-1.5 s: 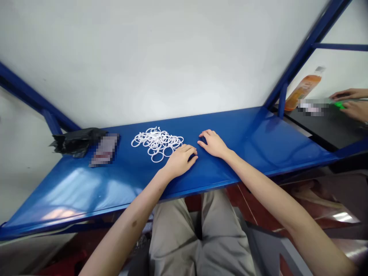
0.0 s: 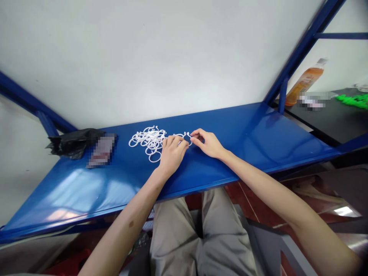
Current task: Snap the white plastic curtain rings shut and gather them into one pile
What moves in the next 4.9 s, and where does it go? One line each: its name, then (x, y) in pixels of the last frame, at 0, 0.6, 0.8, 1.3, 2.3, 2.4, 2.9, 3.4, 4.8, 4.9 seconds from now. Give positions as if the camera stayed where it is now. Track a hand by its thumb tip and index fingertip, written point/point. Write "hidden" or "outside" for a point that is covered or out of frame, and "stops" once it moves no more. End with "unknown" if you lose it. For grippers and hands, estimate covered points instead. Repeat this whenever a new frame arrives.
white plastic curtain ring: (187, 140) (187, 141) (188, 141) (190, 144) (192, 142) (191, 142) (188, 146) (190, 148) (188, 146) (189, 144)
left hand: (187, 146)/(188, 146) (186, 143)/(185, 139) (185, 143)/(184, 138) (184, 147)/(186, 149) (184, 142)/(186, 142) (183, 141)/(187, 143) (181, 144)/(185, 148) (181, 146)/(186, 150) (183, 145)/(189, 146) (184, 143)/(189, 140)
right hand: (190, 139)/(190, 137) (191, 140)/(191, 139) (191, 140)/(191, 139) (191, 140)/(190, 141) (191, 138)/(192, 137) (191, 139)/(192, 138) (189, 144)/(190, 147) (191, 146)/(190, 151) (190, 145)/(189, 151) (189, 144)/(188, 147)

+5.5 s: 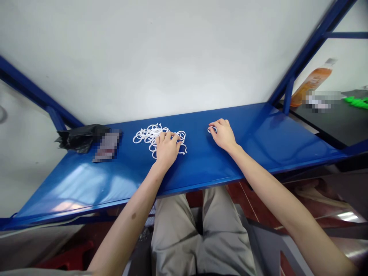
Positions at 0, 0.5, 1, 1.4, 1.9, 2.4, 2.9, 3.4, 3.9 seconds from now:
white plastic curtain ring: hidden (184, 136) (193, 139) (191, 143) (210, 128) (216, 132) stops
white plastic curtain ring: hidden hidden hidden (181, 137) (181, 137) (186, 133) (191, 138) (189, 144) (214, 128)
left hand: (181, 141)/(181, 140) (186, 140)/(185, 141) (189, 139)/(187, 141) (186, 140)/(187, 145) (180, 141)/(182, 138) (185, 139)/(187, 138) (187, 139)/(186, 137) (185, 140)/(186, 138) (183, 154)/(190, 149)
right hand: (210, 127)/(208, 126) (197, 135)/(196, 137) (195, 135)/(196, 135) (191, 141)/(192, 143) (210, 123)/(207, 123) (205, 128)/(204, 127) (195, 138)/(192, 134) (192, 143)/(189, 144) (218, 122)/(217, 122)

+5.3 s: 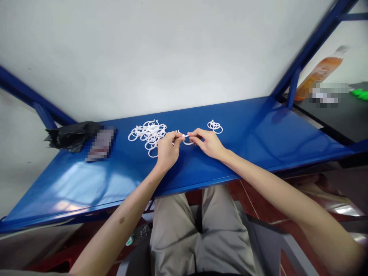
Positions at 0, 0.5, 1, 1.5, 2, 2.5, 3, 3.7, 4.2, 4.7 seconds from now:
white plastic curtain ring: (188, 140) (196, 134) (213, 124) hidden hidden hidden hidden hidden hidden hidden
white plastic curtain ring: hidden hidden (182, 135) (189, 134) (191, 138) (189, 142) (211, 123) hidden hidden hidden
white plastic curtain ring: hidden hidden hidden hidden hidden hidden hidden (183, 134) (191, 137) (189, 140)
left hand: (182, 136)/(184, 138) (187, 138)/(187, 136) (182, 139)/(184, 141) (191, 142)/(191, 143) (186, 139)/(186, 136) (184, 140)/(186, 142) (177, 138)/(173, 135) (185, 139)/(186, 142) (190, 140)/(190, 142) (184, 139)/(186, 139)
right hand: (191, 137)/(188, 138) (197, 130)/(194, 129) (215, 119)/(216, 119) (193, 136)/(191, 133) (194, 136)/(193, 134) (190, 141)/(191, 143) (212, 118)/(210, 119) (200, 128)/(199, 128) (194, 135)/(194, 134) (191, 139)/(192, 139)

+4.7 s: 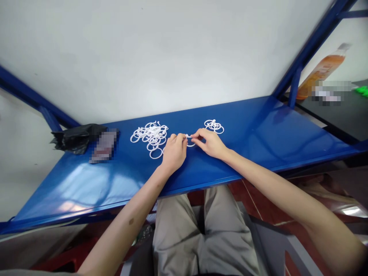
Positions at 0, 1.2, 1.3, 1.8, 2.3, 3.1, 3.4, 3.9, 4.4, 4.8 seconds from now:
white plastic curtain ring: (190, 141) (219, 124) (218, 125) hidden hidden hidden hidden hidden hidden hidden
white plastic curtain ring: hidden hidden hidden (162, 132) (189, 140) (192, 143) (192, 144) (217, 126) (215, 132) hidden
white plastic curtain ring: hidden hidden hidden hidden hidden hidden hidden (181, 142) (183, 139) (190, 140)
left hand: (185, 140)/(187, 140) (169, 139)/(167, 137) (169, 139)/(169, 137) (170, 138)/(172, 137) (191, 145)/(189, 147) (185, 139)/(188, 144) (182, 139)/(187, 143) (187, 144)/(183, 143) (187, 143)/(185, 143) (187, 137)/(189, 141)
right hand: (192, 140)/(193, 140) (225, 119)/(223, 118) (223, 120)/(221, 119) (222, 119)/(221, 118) (191, 141)/(192, 139) (193, 139)/(192, 140) (192, 141)/(189, 143) (215, 122)/(213, 121) (214, 124)/(212, 125) (194, 142)/(192, 137)

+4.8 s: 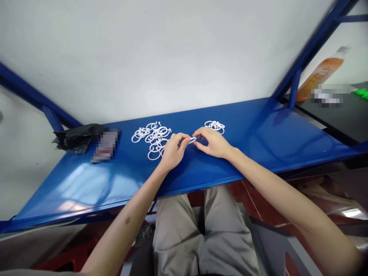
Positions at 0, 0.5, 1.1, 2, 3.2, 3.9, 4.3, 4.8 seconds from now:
white plastic curtain ring: (191, 140) (192, 141) (191, 145) (216, 137) stops
white plastic curtain ring: hidden hidden hidden hidden (192, 141) (193, 147) (194, 150) (219, 125)
left hand: (188, 138)/(190, 141) (187, 138)/(187, 138) (186, 140)/(189, 142) (182, 144)/(185, 140) (187, 138)/(187, 136) (186, 138)/(189, 141) (187, 143)/(189, 144) (179, 140)/(177, 138)
right hand: (195, 142)/(193, 138) (195, 138)/(191, 136) (194, 143)/(190, 144) (212, 122)/(211, 120) (193, 140)/(193, 140) (192, 143)/(192, 145) (192, 147)/(193, 149) (221, 121)/(217, 121)

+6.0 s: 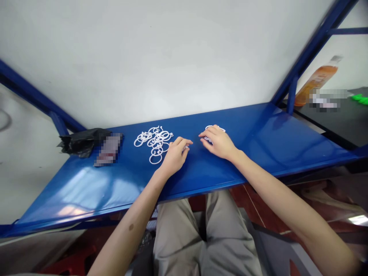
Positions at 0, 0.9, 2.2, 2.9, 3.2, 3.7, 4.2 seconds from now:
white plastic curtain ring: (185, 149) (195, 149) (226, 132) (228, 134) stops
white plastic curtain ring: hidden hidden (168, 139) (189, 141) (195, 145) (196, 147) (200, 143)
left hand: (187, 148)/(192, 145) (191, 145)/(190, 149) (171, 142)/(174, 140) (190, 145)/(192, 142) (196, 152)/(202, 151) (191, 145)/(192, 147) (191, 143)/(191, 143)
right hand: (202, 139)/(199, 137) (194, 146)/(193, 148) (225, 130)/(224, 130) (213, 130)/(210, 129) (197, 143)/(196, 141) (196, 144)/(197, 145) (201, 139)/(198, 138)

